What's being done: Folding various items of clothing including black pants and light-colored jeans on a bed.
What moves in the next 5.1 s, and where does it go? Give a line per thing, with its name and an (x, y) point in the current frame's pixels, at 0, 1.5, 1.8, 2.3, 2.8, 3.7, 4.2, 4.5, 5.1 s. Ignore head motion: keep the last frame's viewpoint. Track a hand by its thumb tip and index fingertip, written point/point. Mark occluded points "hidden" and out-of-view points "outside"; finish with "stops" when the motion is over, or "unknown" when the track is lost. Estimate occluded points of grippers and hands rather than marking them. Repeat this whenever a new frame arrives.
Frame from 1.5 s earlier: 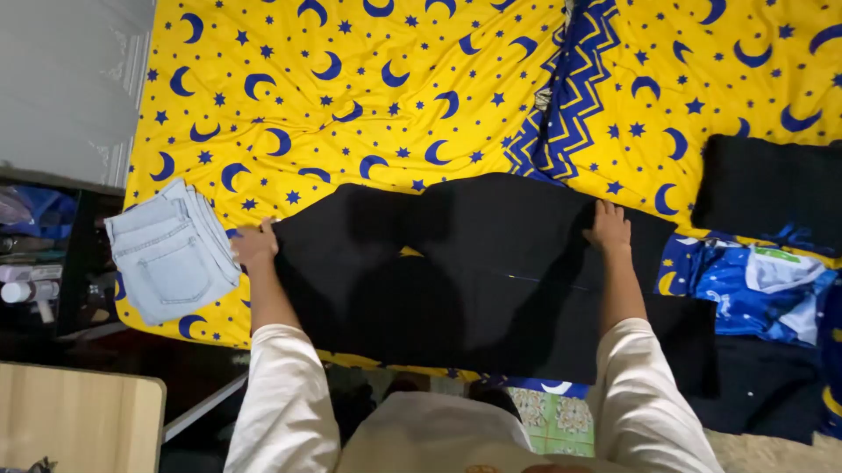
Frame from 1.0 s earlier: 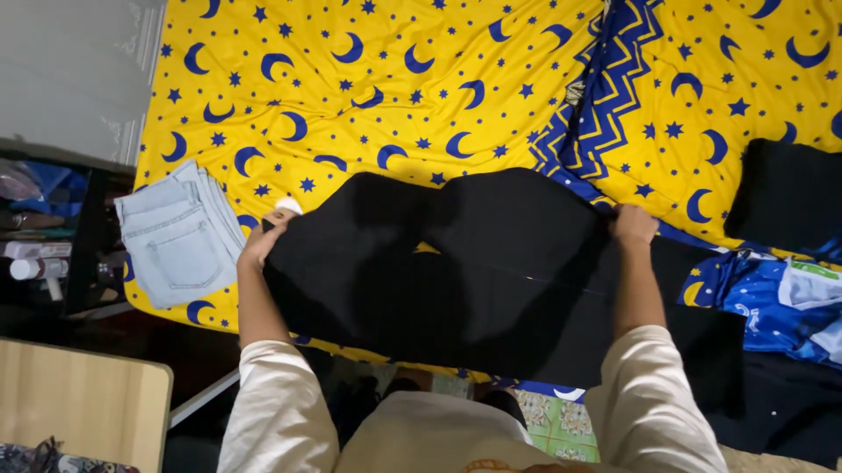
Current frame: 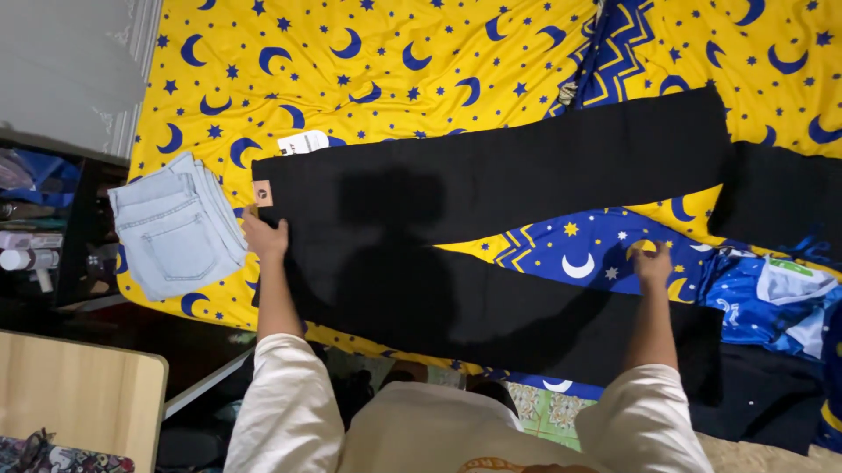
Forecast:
black pants: (441, 230) (428, 235) (421, 249) (434, 224) (434, 224) (405, 235) (403, 230) (402, 220) (394, 221)
left hand: (286, 219)/(248, 206) (400, 290)/(400, 256) (407, 289)/(400, 246) (385, 277)/(395, 246) (323, 271)/(304, 250) (257, 297)/(241, 307) (313, 296)/(291, 273) (329, 294)/(305, 275) (308, 292)/(263, 301)
right hand: (632, 245)/(657, 236) (685, 165)/(674, 157) (711, 168)/(743, 133) (597, 241)/(621, 215) (559, 349)/(585, 324) (587, 346)/(592, 341) (620, 336)/(613, 341) (619, 334)/(616, 338) (637, 332)/(629, 335)

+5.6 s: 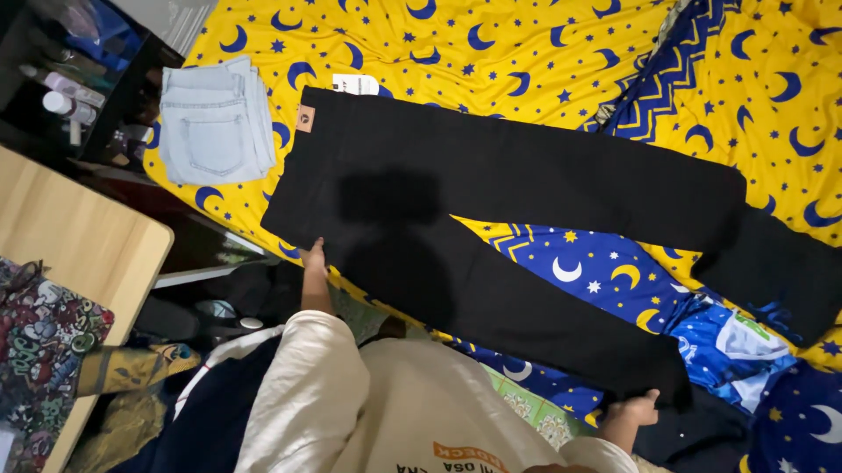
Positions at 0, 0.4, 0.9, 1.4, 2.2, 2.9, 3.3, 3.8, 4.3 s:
black pants: (450, 204) (458, 208) (468, 219) (467, 227) (468, 222) (492, 204) (519, 195) (549, 202) (534, 202)
left hand: (322, 228)/(298, 236) (293, 218)/(261, 231) (310, 229)/(284, 208) (324, 211)/(299, 175) (351, 203)/(322, 156) (348, 192)/(340, 143) (363, 160)/(361, 136) (396, 169)/(403, 153) (417, 209)/(394, 199)
right hand: (660, 384)/(653, 388) (642, 385)/(666, 404) (511, 270)/(539, 246) (445, 250)/(464, 215) (424, 242)/(435, 218) (461, 222)/(471, 210) (510, 216)/(520, 208) (580, 228)/(591, 223) (574, 242)/(593, 227)

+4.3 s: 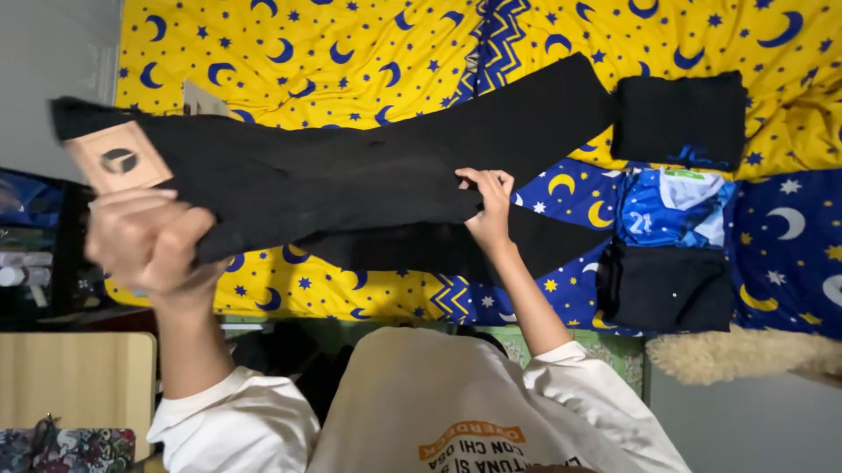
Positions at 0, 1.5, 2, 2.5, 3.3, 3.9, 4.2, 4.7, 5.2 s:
black pants: (382, 177) (285, 228) (283, 234) (311, 164) (422, 290) (410, 260) (408, 236) stops
right hand: (457, 196)/(460, 175) (500, 222)/(502, 220) (510, 215)/(513, 212) (583, 186)/(586, 183) (583, 250)/(581, 250) (550, 220)/(548, 220) (567, 201)/(570, 186) (565, 284)/(535, 286) (561, 273)/(529, 262)

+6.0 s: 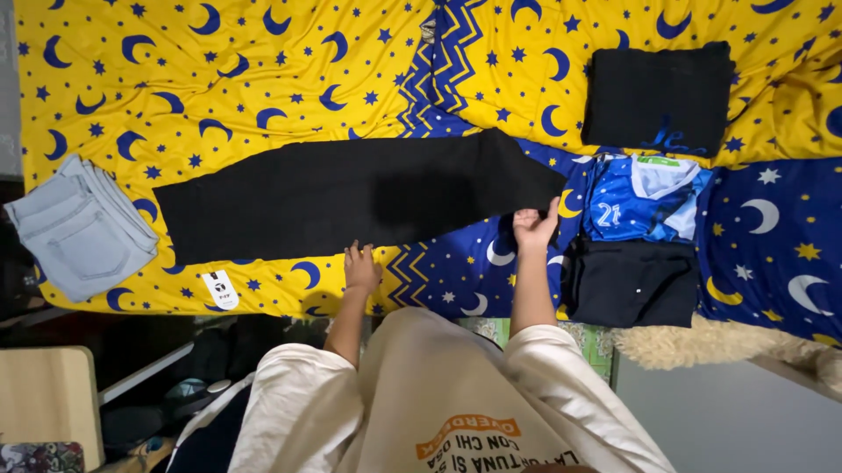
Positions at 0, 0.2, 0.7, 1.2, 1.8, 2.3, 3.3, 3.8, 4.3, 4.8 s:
black pants: (362, 194) (364, 194) (332, 195) (329, 191) (326, 190) (322, 188) (369, 175) (385, 180) (381, 186) (378, 201)
left hand: (380, 262)/(371, 238) (379, 261)/(371, 239) (457, 213)/(454, 200) (419, 198)/(437, 185) (418, 186)/(434, 175) (411, 173)/(431, 168) (491, 76)/(486, 56) (320, 226)/(296, 234) (274, 231)/(278, 239) (206, 241)/(216, 250)
right hand: (555, 195)/(539, 194) (546, 189)/(540, 199) (465, 233)/(467, 218) (456, 224)/(445, 191) (432, 191)/(425, 174) (445, 196)/(431, 172) (568, 154)/(575, 135) (603, 180)/(607, 173) (576, 190)/(584, 195) (618, 202)/(621, 198)

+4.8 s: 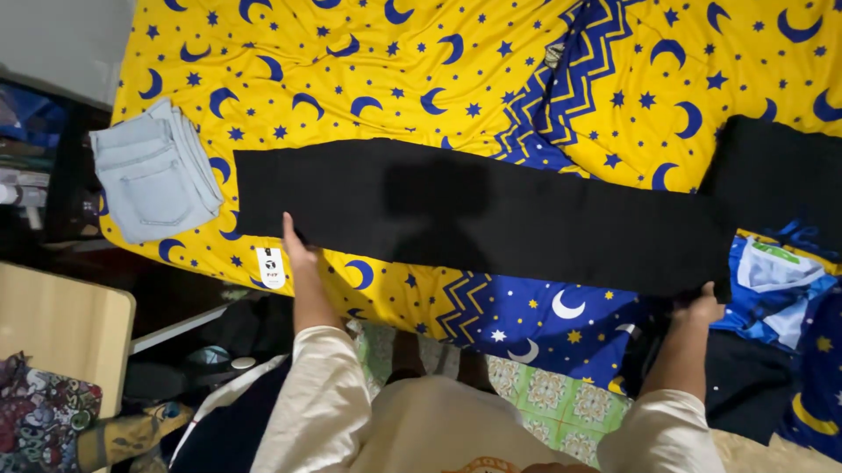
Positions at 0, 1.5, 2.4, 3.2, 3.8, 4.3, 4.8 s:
black pants: (467, 214) (449, 216) (476, 225) (473, 225) (412, 219) (408, 215) (417, 219)
left hand: (287, 210)/(290, 217) (406, 222)/(403, 205) (557, 314)/(566, 289) (521, 317)/(529, 307) (461, 220)/(474, 225) (473, 234)/(460, 212) (569, 245)/(569, 210)
right hand: (713, 274)/(716, 270) (628, 253)/(640, 232) (740, 306)/(742, 275) (702, 289)/(711, 273) (459, 297)/(464, 261) (520, 287)/(543, 260) (543, 268)/(578, 256)

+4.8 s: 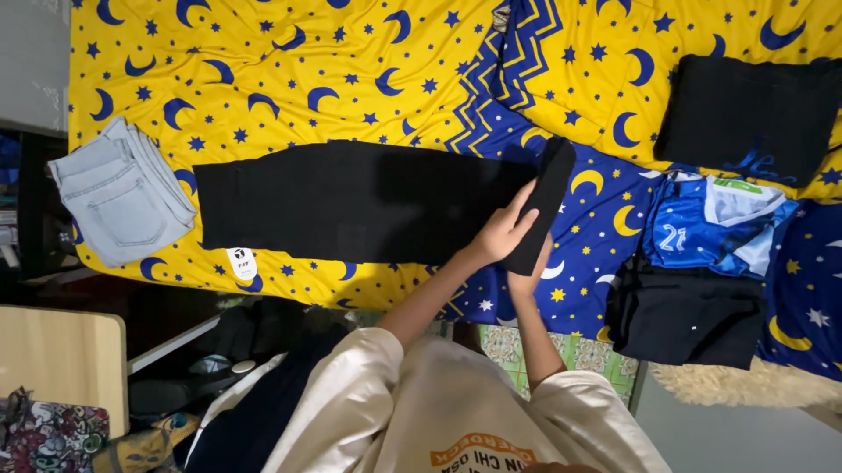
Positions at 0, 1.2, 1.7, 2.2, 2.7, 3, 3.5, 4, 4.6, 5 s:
black pants: (382, 205) (374, 202) (384, 204) (383, 204) (350, 206) (355, 209) (359, 210) stops
left hand: (532, 211)/(529, 177) (439, 221)/(443, 197) (462, 251)/(464, 217) (465, 262)/(462, 229) (449, 260)/(441, 229) (379, 204)/(398, 207) (411, 205)/(394, 190) (328, 216)/(288, 210) (265, 222)/(250, 238) (260, 220)/(256, 223)
right hand: (515, 240)/(547, 223) (510, 258)/(518, 233) (540, 242)/(564, 232) (536, 231)/(545, 207) (420, 238)/(438, 194) (397, 233)/(410, 199) (421, 250)/(427, 218) stops

